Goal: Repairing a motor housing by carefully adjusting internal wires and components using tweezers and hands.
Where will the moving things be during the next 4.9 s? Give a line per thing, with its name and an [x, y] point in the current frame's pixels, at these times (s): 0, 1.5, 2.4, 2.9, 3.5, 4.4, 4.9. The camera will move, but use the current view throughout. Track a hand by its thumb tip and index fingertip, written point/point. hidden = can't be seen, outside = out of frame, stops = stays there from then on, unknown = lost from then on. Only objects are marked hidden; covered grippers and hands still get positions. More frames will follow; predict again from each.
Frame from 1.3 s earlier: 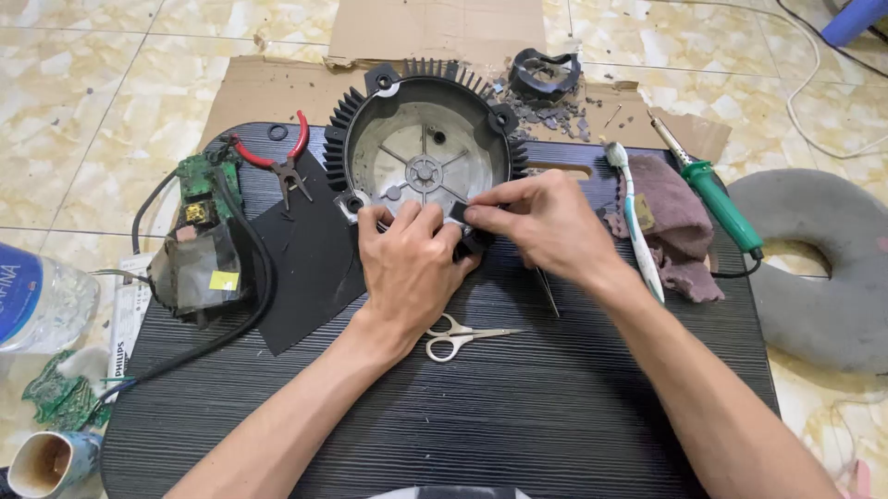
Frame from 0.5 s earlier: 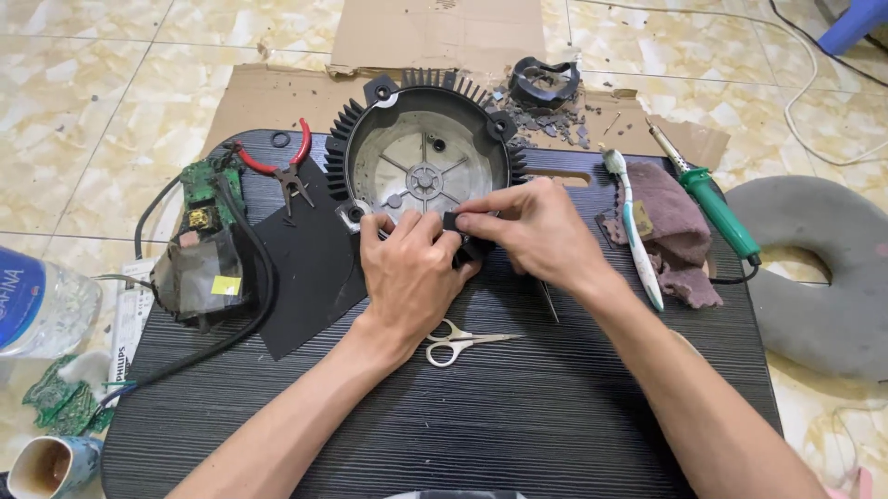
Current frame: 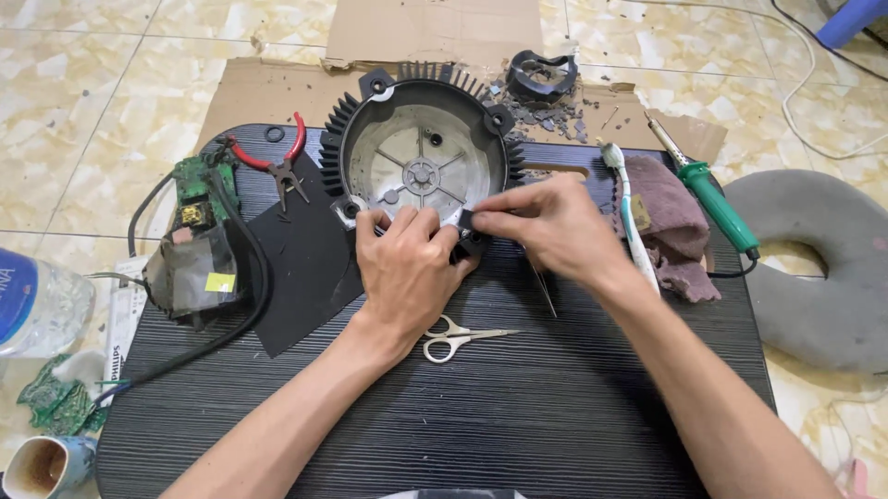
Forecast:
small black sandpaper piece: [466, 219] [470, 208] [449, 229] [447, 229] [448, 226] [456, 223] [449, 227]
left hand: [467, 260]/[448, 245] [402, 191]/[375, 161] [381, 201]/[311, 129] [376, 198]/[338, 111] [374, 194]/[344, 113] [380, 193]/[344, 115] [381, 198]/[344, 117]
right hand: [475, 231]/[468, 219] [487, 221]/[475, 213] [464, 228]/[458, 226] [456, 226]/[454, 223] [454, 227]/[466, 221] [463, 225]/[470, 220] [451, 230]/[461, 224]

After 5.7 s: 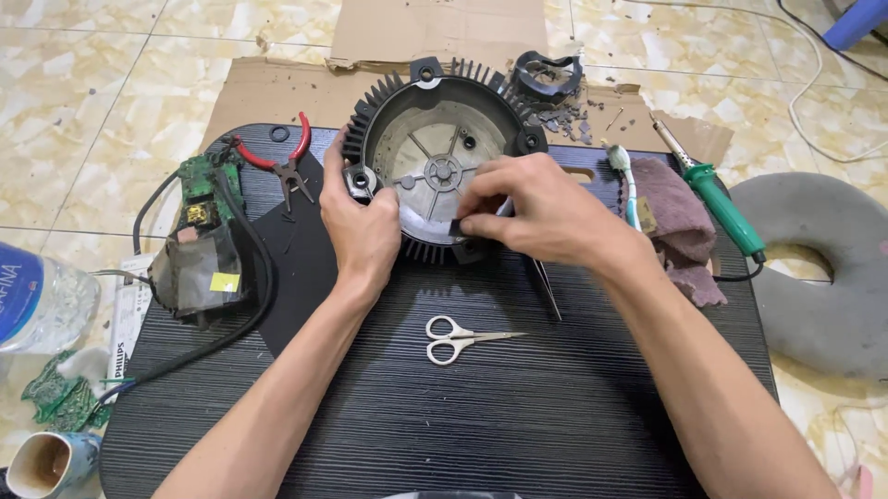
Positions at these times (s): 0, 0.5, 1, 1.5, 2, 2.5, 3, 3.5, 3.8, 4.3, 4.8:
small black sandpaper piece: [457, 227] [459, 204] [441, 232] [446, 227] [452, 226] [455, 202] [451, 231] [452, 238] [463, 235] [464, 233] [455, 237]
right hand: [463, 225]/[469, 223] [467, 204]/[472, 204] [449, 233]/[455, 234] [456, 229]/[466, 229] [462, 231]/[473, 231] [464, 208]/[463, 207] [456, 235]/[460, 228] [460, 239]/[463, 238] [467, 236]/[471, 234] [467, 235]/[475, 231] [458, 243]/[470, 237]

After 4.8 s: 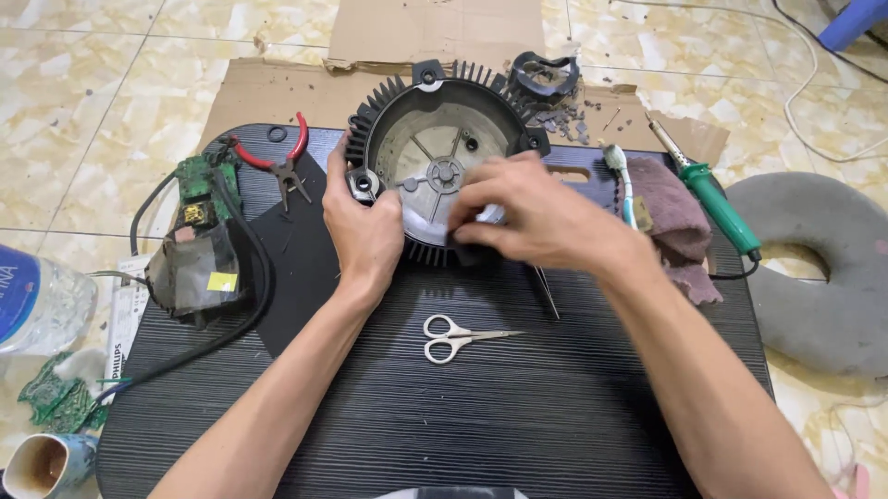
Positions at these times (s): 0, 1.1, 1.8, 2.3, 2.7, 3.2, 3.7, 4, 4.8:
right hand: [456, 243]/[467, 237] [448, 242]/[447, 245] [463, 234]/[475, 230] [457, 238]/[467, 233] [471, 233]/[483, 231] [472, 237]/[481, 234] [448, 245]/[457, 242] stops

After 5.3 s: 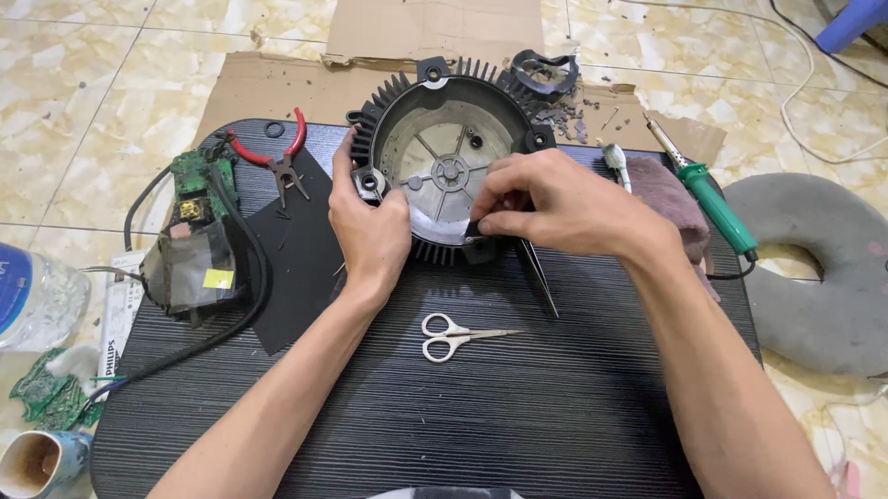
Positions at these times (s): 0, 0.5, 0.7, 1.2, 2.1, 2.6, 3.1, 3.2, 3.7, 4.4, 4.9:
black finned motor housing: [448, 161] [450, 160] [444, 158] [444, 160] [446, 160] [446, 159] [446, 156] [445, 158] [415, 163] stops
small black sandpaper piece: [472, 229] [451, 240] [479, 169] [489, 218] [591, 210] hidden hidden hidden hidden [599, 217] [599, 217]
metal tweezers: [540, 276] [540, 276] [540, 276] [540, 276] [540, 276] [543, 272] [546, 269] [559, 247] [582, 217] [567, 237] [563, 242]
left hand: [394, 196]/[354, 123] [390, 198]/[353, 125] [391, 198]/[349, 124] [389, 200]/[345, 127] [388, 202]/[344, 131] [400, 200]/[336, 123] [468, 267]/[467, 226] [470, 268]/[468, 227] [476, 255]/[457, 232] [475, 246]/[456, 231] [471, 250]/[455, 227]
right hand: [479, 229]/[487, 228] [455, 242]/[463, 238] [493, 173]/[492, 167] [494, 222]/[483, 207] [583, 202]/[571, 196] [553, 224]/[562, 217] [539, 228]/[523, 202] [526, 242]/[530, 189] [523, 197]/[537, 194] [497, 207]/[517, 221] [493, 208]/[514, 223]

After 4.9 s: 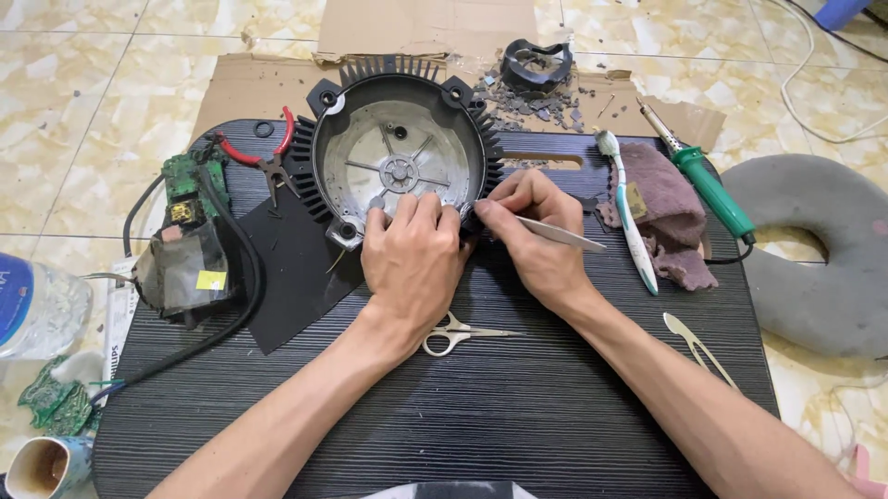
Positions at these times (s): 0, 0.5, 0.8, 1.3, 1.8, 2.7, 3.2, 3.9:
metal tweezers: [547, 230] [547, 230] [547, 231] [554, 223] [551, 224] [547, 232] [549, 230] [527, 218]

